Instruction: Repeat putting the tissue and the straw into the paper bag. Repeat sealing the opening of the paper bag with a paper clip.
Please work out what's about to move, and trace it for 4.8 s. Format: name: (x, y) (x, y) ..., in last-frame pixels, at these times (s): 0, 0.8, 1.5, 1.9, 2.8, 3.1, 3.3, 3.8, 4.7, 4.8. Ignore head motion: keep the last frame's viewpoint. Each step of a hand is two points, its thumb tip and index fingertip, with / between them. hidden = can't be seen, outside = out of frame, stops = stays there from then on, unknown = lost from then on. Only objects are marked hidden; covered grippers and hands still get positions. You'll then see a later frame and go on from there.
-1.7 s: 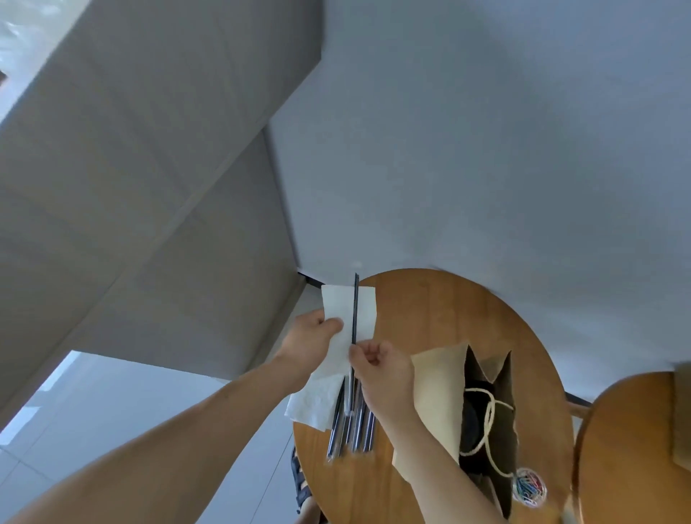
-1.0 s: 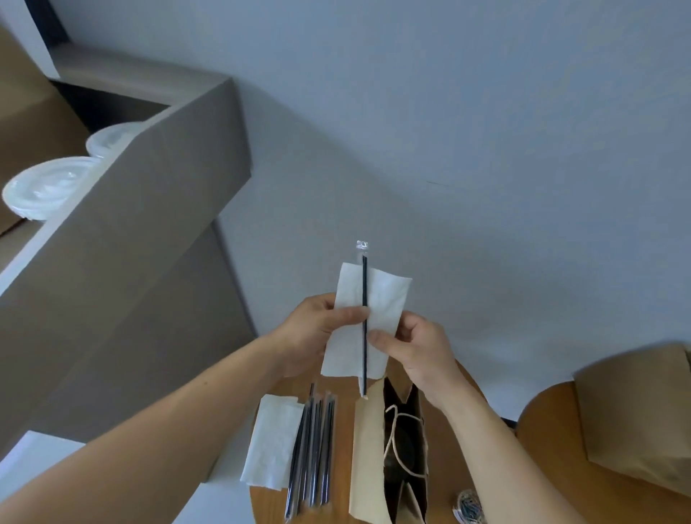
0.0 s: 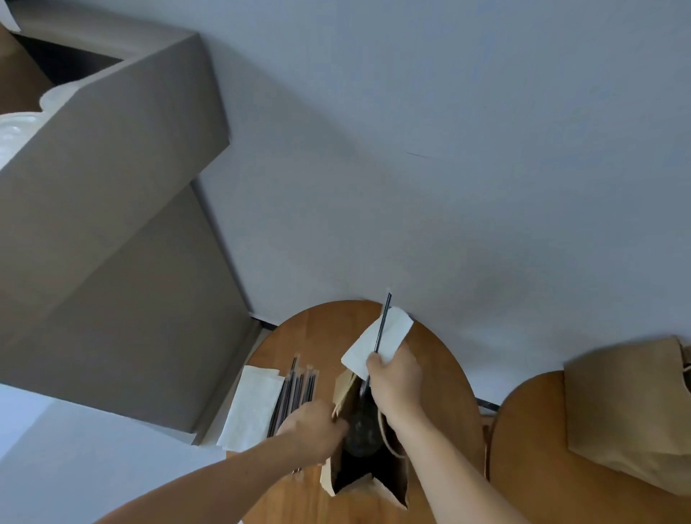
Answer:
white tissue: (376, 341) (350, 442) (354, 439) hidden hidden hidden hidden hidden hidden hidden
wrapped black straw: (378, 344) (354, 429) (357, 427) hidden hidden hidden hidden hidden hidden hidden
brown paper bag: (365, 445) (370, 428) (361, 432) (363, 425) (382, 409) (395, 403) stops
left hand: (342, 420)/(335, 436) (323, 418)/(321, 435) (335, 420)/(338, 412) (384, 479)/(365, 421) (374, 381)/(367, 392) (388, 377)/(384, 386) (386, 376)/(377, 390) (383, 373)/(382, 382) (384, 372)/(386, 385) (383, 372)/(386, 386)
right hand: (374, 354)/(377, 345) (359, 422)/(356, 420) (357, 385)/(365, 365) (388, 385)/(384, 400) (405, 390)/(414, 391) (422, 381)/(424, 372) (476, 396)/(471, 391) (444, 471)/(444, 478) (444, 481)/(444, 476) (445, 479)/(442, 470)

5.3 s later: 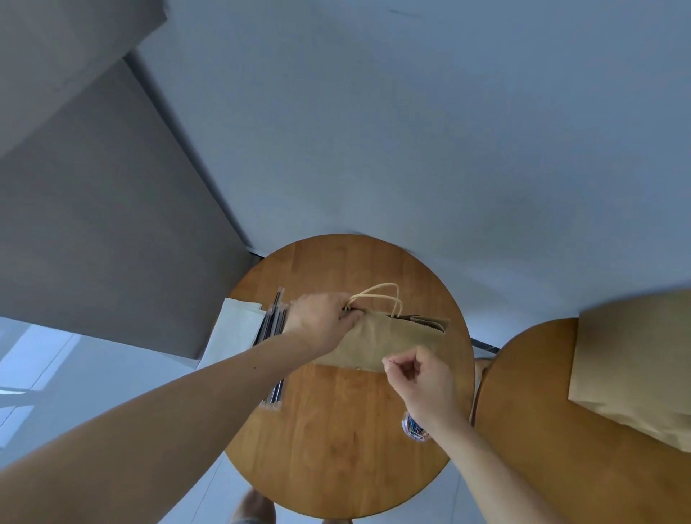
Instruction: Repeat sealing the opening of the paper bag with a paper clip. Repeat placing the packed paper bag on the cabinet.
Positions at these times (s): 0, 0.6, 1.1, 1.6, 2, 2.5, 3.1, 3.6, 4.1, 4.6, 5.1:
brown paper bag: (373, 338) (365, 343) (370, 342) (374, 343) (374, 343) (373, 344) (366, 344) (372, 343) (372, 340) (321, 289) outside
red paper clip: (385, 360) (377, 314) (382, 307) (378, 307) (377, 305) (372, 311) (371, 317) (371, 323) (372, 313) (308, 239) hidden
left hand: (356, 307)/(357, 311) (361, 306)/(362, 308) (367, 304)/(369, 307) (368, 305)/(370, 309) (367, 304)/(359, 317) (363, 307)/(356, 318) (363, 310)/(364, 314) (321, 336)/(327, 320) (309, 324)/(313, 331) (222, 281)/(230, 286) unknown
right hand: (386, 366)/(388, 366) (377, 319)/(379, 309) (386, 308)/(377, 298) (382, 307)/(378, 300) (377, 300)/(377, 298) (370, 310)/(372, 306) (367, 313)/(372, 306) (414, 340)/(428, 303) (423, 330)/(424, 335) (393, 265)/(396, 273) unknown

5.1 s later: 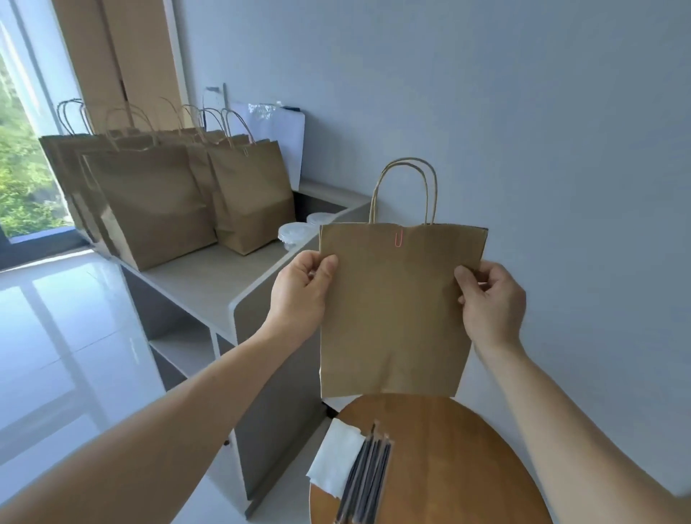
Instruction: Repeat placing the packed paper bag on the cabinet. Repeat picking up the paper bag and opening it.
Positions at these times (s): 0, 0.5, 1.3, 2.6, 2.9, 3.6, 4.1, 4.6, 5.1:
brown paper bag: (396, 310) (286, 197) (174, 213) stops
red paper clip: (398, 237) (273, 94) (153, 151) hidden hidden hidden hidden hidden hidden
brown paper bag: outside outside outside outside outside outside outside outside (644, 477)
left hand: (331, 257)/(335, 272) (186, 112)/(198, 134) (99, 169)/(105, 189) (197, 205)/(192, 168) (307, 227)/(304, 191) (533, 361)/(534, 322) (668, 449)/(664, 414) (660, 481)/(645, 451) (604, 444)/(592, 415)
right hand: (461, 267)/(463, 267) (350, 134)/(351, 130) (212, 166)/(210, 166) (231, 188)/(245, 168) (332, 225)/(347, 203) (575, 390)/(593, 377) outside outside outside

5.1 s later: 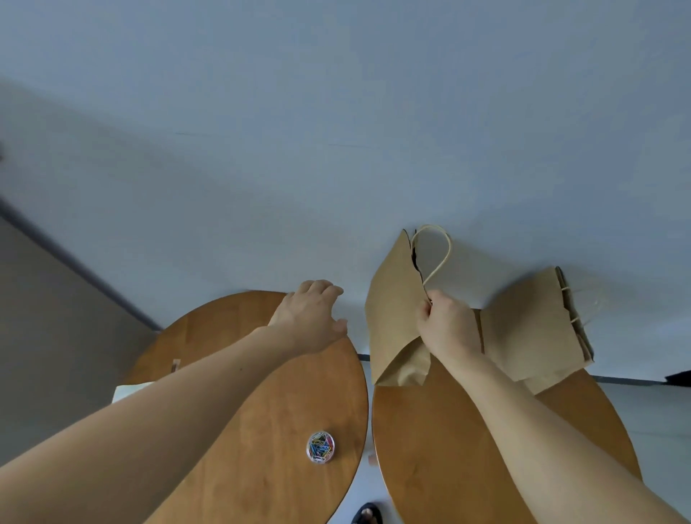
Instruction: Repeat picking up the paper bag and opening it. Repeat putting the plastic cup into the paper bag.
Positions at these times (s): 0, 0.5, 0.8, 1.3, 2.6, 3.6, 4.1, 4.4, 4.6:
brown paper bag: (402, 311) (182, 383) (156, 415) (172, 410) (188, 398) outside stops
left hand: (344, 316)/(339, 283) (194, 358)/(194, 324) (188, 404)/(190, 362) (201, 443)/(204, 382) (202, 406)/(192, 375) outside outside outside outside
right hand: (428, 305)/(431, 316) (241, 358)/(248, 360) (189, 420)/(211, 420) (192, 431)/(213, 418) (221, 401)/(249, 376) (20, 222)/(29, 182) outside outside outside

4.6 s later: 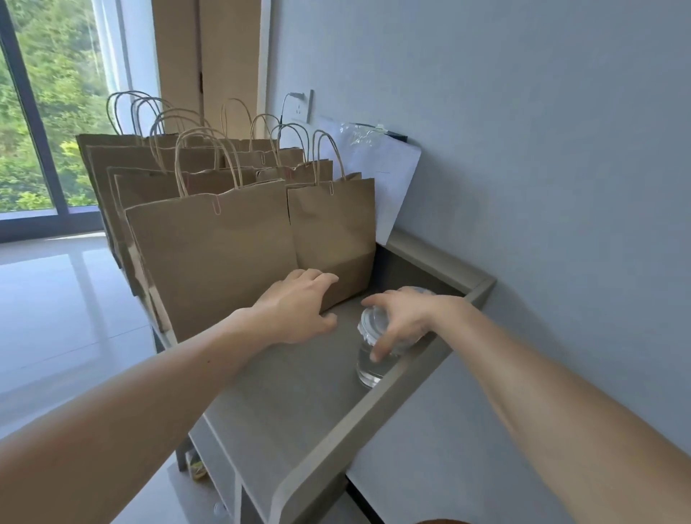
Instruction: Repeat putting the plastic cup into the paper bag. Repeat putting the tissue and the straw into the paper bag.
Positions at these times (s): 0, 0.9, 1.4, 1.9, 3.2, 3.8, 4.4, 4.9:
clear plastic cup with lid: (380, 344) (552, 300) outside outside outside outside outside outside
left hand: (334, 312)/(335, 270) (455, 300)/(454, 248) outside/(656, 473) outside outside outside outside outside
right hand: (368, 363)/(360, 303) (551, 300)/(547, 224) outside outside outside outside outside outside

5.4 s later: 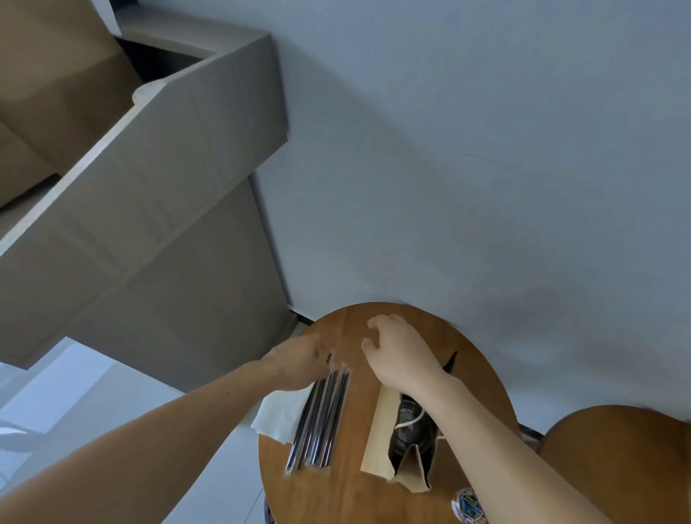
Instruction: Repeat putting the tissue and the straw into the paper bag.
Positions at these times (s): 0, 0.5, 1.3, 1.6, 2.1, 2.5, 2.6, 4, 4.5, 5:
white tissue: (281, 413) (280, 392) (285, 394) (286, 391) (285, 387) (287, 390) (287, 390) (292, 384) (309, 340) (365, 309)
wrapped black straw: hidden hidden hidden hidden (334, 416) (333, 421) (333, 421) (332, 409) (308, 350) (360, 310)
left hand: (329, 364)/(323, 359) (278, 358)/(283, 352) (264, 372)/(269, 367) (271, 373)/(268, 366) (278, 368)/(281, 372) (282, 371)/(283, 375) (283, 372)/(284, 376) (289, 364)/(291, 372) (310, 330)/(315, 330) (369, 301)/(373, 300)
right hand: (365, 332)/(365, 316) (307, 379)/(311, 391) (301, 387)/(302, 396) (295, 379)/(300, 373) (330, 405)/(338, 409) (332, 420)/(335, 421) (330, 420)/(334, 427) (326, 397)/(336, 400) (306, 342)/(309, 347) (352, 305)/(365, 301)

